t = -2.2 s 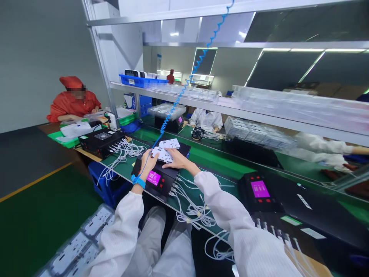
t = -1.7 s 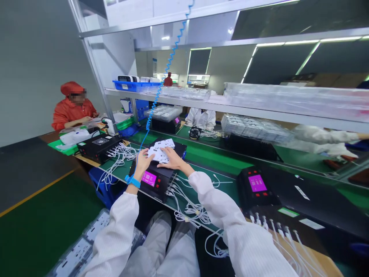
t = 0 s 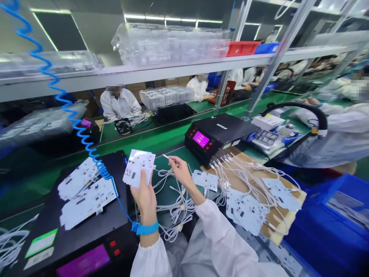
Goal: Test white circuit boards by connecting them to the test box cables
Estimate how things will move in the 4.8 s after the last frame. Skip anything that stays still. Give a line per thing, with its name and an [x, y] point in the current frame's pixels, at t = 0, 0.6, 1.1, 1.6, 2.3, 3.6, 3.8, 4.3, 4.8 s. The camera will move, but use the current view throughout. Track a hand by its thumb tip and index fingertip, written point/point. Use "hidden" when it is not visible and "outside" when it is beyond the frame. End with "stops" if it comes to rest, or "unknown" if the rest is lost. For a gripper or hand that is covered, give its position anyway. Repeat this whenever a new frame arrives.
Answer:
small white circuit board: [141, 168] [146, 166] [147, 166] [148, 165] [148, 165] [145, 164] [144, 165] [149, 162] [153, 163]
small white circuit board: [139, 169] [145, 167] [146, 166] [146, 166] [146, 166] [144, 165] [143, 166] [148, 163] [151, 164]
left hand: [143, 170]/[135, 164] [147, 168]/[141, 162] [149, 168]/[142, 161] [150, 169]/[143, 162] [149, 168]/[144, 162] [151, 166]/[141, 164] [149, 168]/[142, 166] [154, 164]/[146, 163] [157, 165]/[152, 165]
right hand: [167, 159]/[165, 159] [167, 168]/[164, 172] [169, 167]/[165, 172] [169, 168]/[165, 172] [170, 167]/[166, 171] [182, 159]/[174, 166] [172, 159]/[173, 164] [179, 161]/[177, 161] [166, 166]/[163, 165]

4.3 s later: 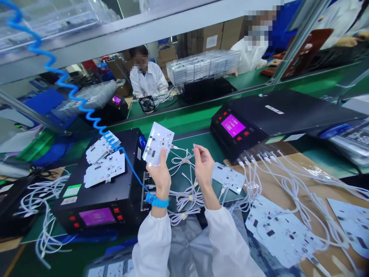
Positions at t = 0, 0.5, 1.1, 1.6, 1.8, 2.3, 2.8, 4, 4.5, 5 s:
small white circuit board: [159, 144] [161, 145] [172, 147] [174, 147] [176, 146] [172, 145] [164, 146] [158, 153] [164, 150] [164, 150]
small white circuit board: [158, 145] [161, 146] [167, 148] [168, 148] [170, 148] [168, 148] [167, 150] [149, 161] stops
white test cable: [183, 152] [176, 154] hidden hidden hidden hidden hidden hidden [179, 148] [179, 148]
left hand: [163, 147]/[157, 144] [167, 148]/[163, 147] [170, 151]/[169, 147] [171, 153]/[171, 146] [171, 153]/[171, 147] [173, 151]/[168, 145] [170, 152]/[170, 146] [148, 163]/[151, 157] [151, 163]/[150, 154] [149, 164]/[147, 155]
right hand: [195, 148]/[193, 147] [177, 151]/[174, 149] [176, 147]/[173, 146] [178, 146]/[174, 147] [178, 145]/[174, 147] [176, 143]/[173, 144] [173, 143]/[171, 144] [162, 148]/[160, 146] [186, 163]/[185, 160] [185, 155]/[184, 152]

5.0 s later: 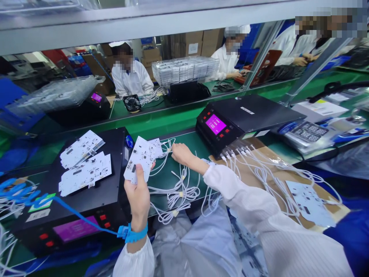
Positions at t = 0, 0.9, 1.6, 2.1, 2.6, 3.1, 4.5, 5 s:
small white circuit board: [140, 161] [140, 160] [147, 154] [141, 151] [143, 152] [144, 153] [153, 161] [154, 162]
white test cable: [172, 153] [178, 151] [166, 163] [169, 155] [169, 156] [168, 156] stops
left hand: [140, 163]/[136, 155] [139, 162]/[136, 155] [143, 155]/[144, 149] [140, 155]/[133, 146] [146, 155]/[137, 145] [150, 154]/[138, 146] [160, 159]/[151, 151] [161, 159]/[152, 151]
right hand: [174, 153]/[172, 151] [177, 149]/[174, 147] [163, 170]/[158, 166] [169, 153]/[169, 157] [169, 154]/[168, 159] [169, 154]/[166, 158] [161, 155]/[157, 155] [162, 154]/[158, 154]

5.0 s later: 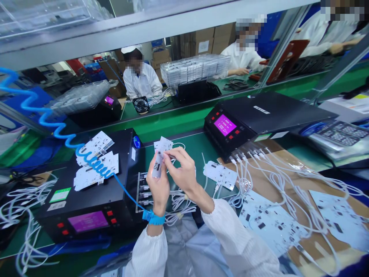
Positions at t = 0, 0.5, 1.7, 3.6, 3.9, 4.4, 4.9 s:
small white circuit board: [158, 162] [159, 163] [165, 155] [154, 159] stops
stack of large white circuit boards: [97, 171] [97, 171] [97, 171] [97, 171] [98, 171] [99, 175] [106, 177]
left hand: [165, 160]/[157, 151] [166, 161]/[158, 152] [168, 159]/[167, 149] [98, 180]/[79, 173] [97, 179]/[71, 172] [95, 179]/[80, 171] [109, 182]/[92, 169]
right hand: [166, 156]/[162, 155] [166, 155]/[162, 155] [169, 153]/[164, 153] [194, 163]/[193, 163] [193, 165]/[192, 165] [189, 169]/[189, 171] [188, 168]/[190, 171]

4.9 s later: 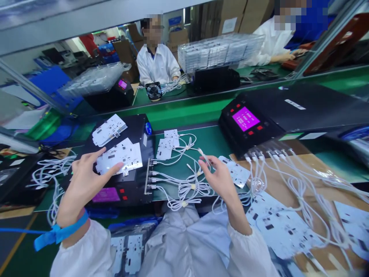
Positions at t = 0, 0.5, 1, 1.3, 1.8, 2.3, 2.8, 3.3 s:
stack of large white circuit boards: [119, 158] [123, 158] [170, 156] [189, 160] [180, 159] [175, 153] [178, 159] [175, 162]
white test cable: [205, 164] [194, 170] [204, 170] [215, 164] [206, 160] [200, 163] [202, 167] [200, 168]
left hand: [122, 163]/[106, 150] [127, 161]/[106, 153] [173, 163]/[160, 144] [187, 162]/[176, 152] [176, 156]/[172, 162] [170, 152]/[169, 154] [175, 158]/[171, 160] [174, 161]/[170, 160]
right hand: [199, 160]/[200, 163] [186, 165]/[194, 173] [199, 163]/[188, 164] [210, 158]/[205, 164] [206, 156]/[206, 158] [202, 158]/[197, 162] [202, 160]/[200, 169] [201, 163]/[198, 169]

